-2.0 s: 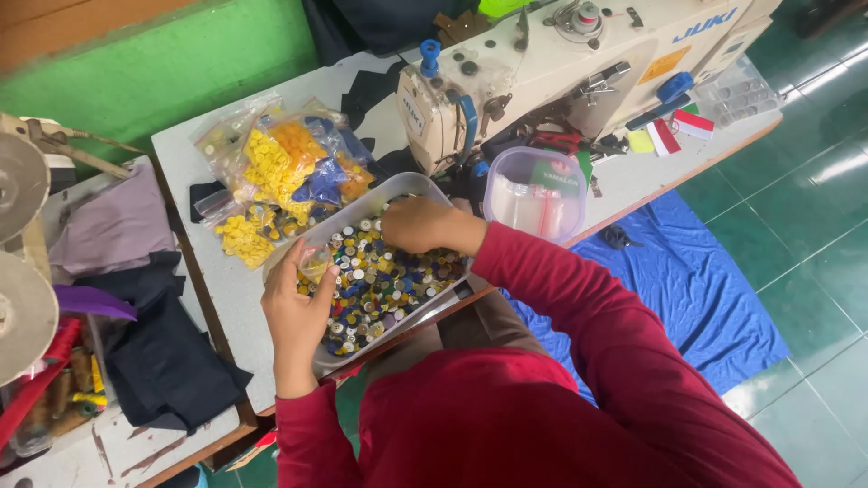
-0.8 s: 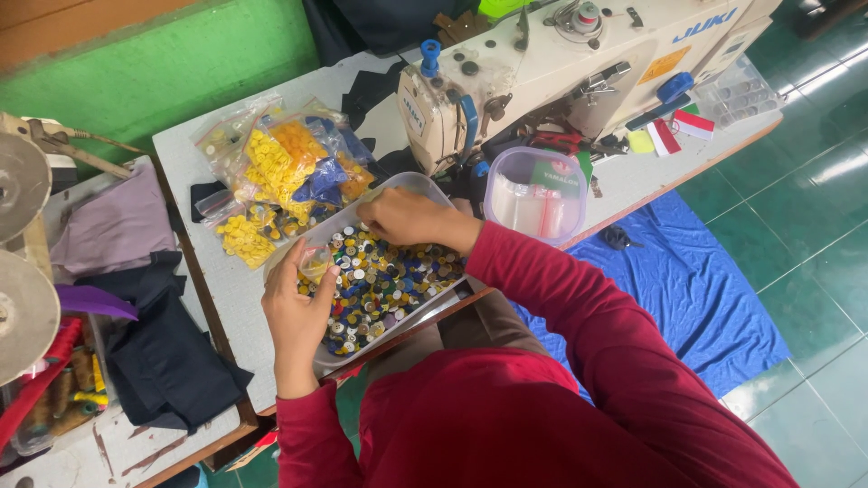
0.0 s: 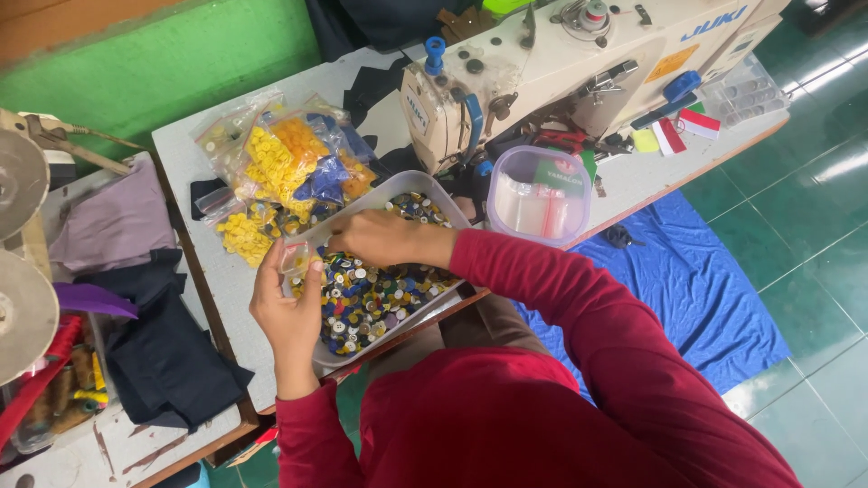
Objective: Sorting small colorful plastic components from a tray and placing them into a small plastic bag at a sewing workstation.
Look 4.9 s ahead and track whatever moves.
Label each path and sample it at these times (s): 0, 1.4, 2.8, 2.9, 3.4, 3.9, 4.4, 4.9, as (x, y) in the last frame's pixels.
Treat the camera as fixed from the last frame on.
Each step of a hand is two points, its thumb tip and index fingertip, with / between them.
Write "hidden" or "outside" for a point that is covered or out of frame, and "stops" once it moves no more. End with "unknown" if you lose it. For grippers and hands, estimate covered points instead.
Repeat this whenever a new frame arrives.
small clear plastic bag with yellow buttons: (296, 259) (312, 259) stops
left hand: (317, 263)/(279, 240) (334, 264)/(296, 237) stops
right hand: (345, 243)/(339, 250) (386, 248)/(389, 255) (389, 255)/(380, 259) (390, 254)/(388, 254) (381, 251)/(369, 258) (385, 258)/(383, 259) (392, 254)/(396, 259) (387, 249)/(390, 245)

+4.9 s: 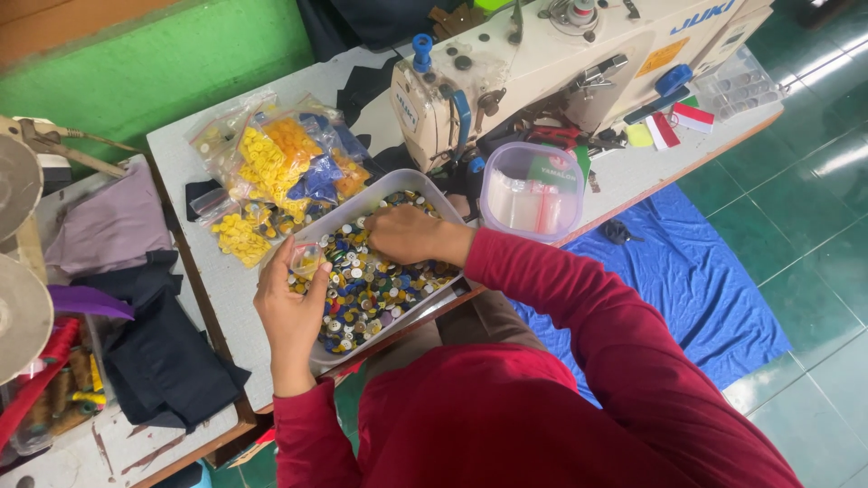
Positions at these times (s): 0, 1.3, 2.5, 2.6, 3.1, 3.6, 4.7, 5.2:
right hand: (381, 249)/(384, 245) (384, 254)/(380, 262) (387, 236)/(397, 233) (385, 235)/(396, 230) (379, 254)/(378, 257) (384, 247)/(391, 256) (382, 246)/(385, 242) (306, 261)/(306, 257)

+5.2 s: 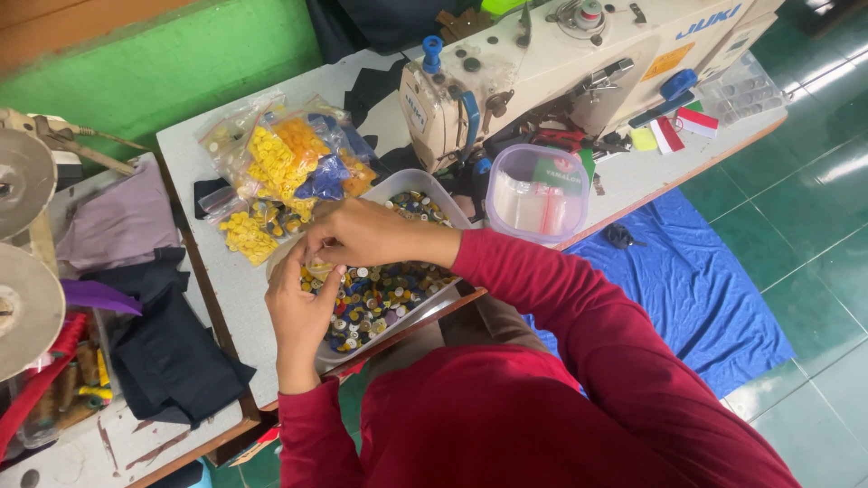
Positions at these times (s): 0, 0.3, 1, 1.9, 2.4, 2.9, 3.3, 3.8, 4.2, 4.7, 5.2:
right hand: (314, 259)/(315, 255) (381, 237)/(373, 225) (366, 270)/(361, 267) (394, 292)/(391, 290) (376, 263)/(379, 263) (329, 236)/(320, 231) (395, 298)/(384, 305) (387, 281)/(386, 280) (385, 287)/(376, 281) (380, 264)/(380, 261) (381, 293)/(377, 290)

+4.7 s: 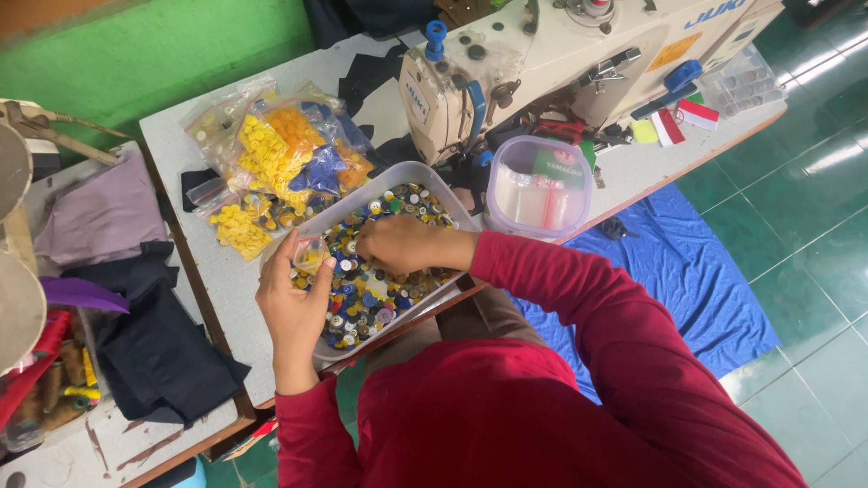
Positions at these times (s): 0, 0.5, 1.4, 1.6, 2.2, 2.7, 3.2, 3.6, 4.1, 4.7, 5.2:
right hand: (375, 260)/(376, 258) (377, 290)/(372, 287) (334, 238)/(326, 232) (308, 246)/(295, 237) (377, 271)/(375, 273) (339, 234)/(331, 232) (392, 284)/(394, 292) (379, 302)/(375, 297) (386, 279)/(383, 276) (381, 284)/(381, 280) (322, 243)/(329, 241)

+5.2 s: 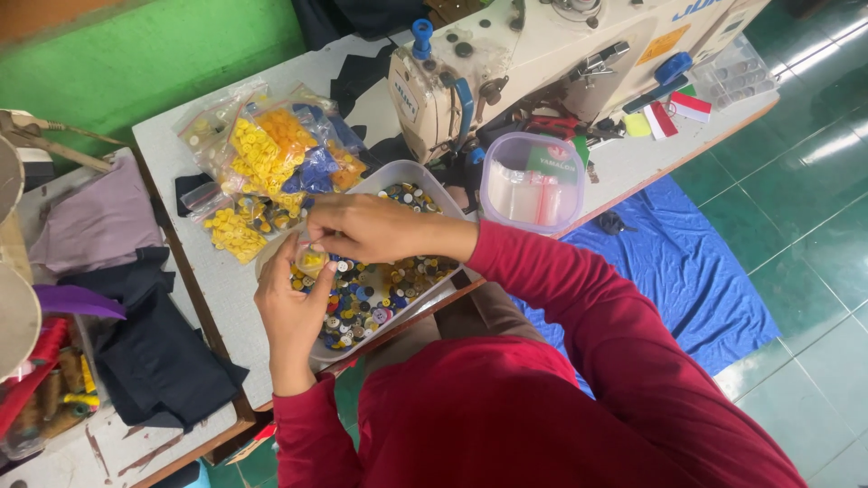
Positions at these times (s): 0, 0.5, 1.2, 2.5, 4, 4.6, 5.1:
right hand: (315, 245)/(322, 243) (375, 256)/(364, 260) (363, 260)/(354, 257) (361, 241)/(359, 247) (381, 263)/(374, 258) (365, 256)/(364, 257) (336, 205)/(319, 200)

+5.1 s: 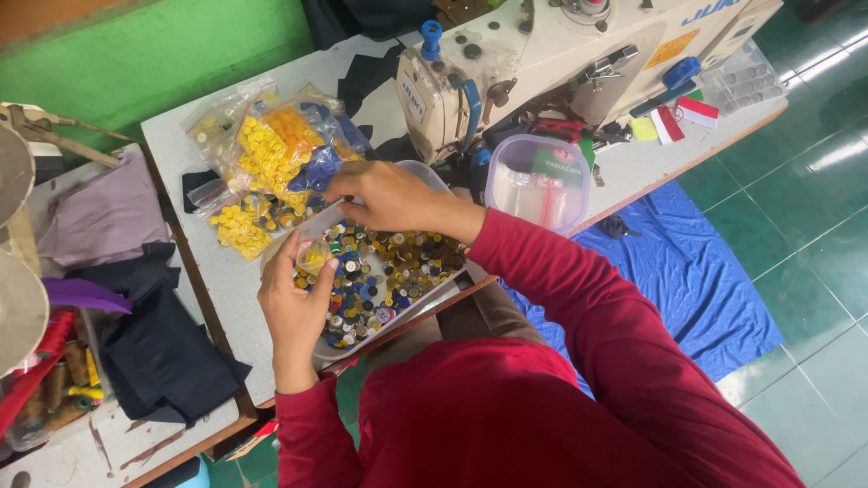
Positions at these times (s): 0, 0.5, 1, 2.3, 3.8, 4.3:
right hand: (341, 204)/(324, 199) (383, 205)/(380, 210) (333, 213)/(336, 216) (368, 236)/(361, 243) (380, 237)/(374, 236) (314, 253)/(310, 252)

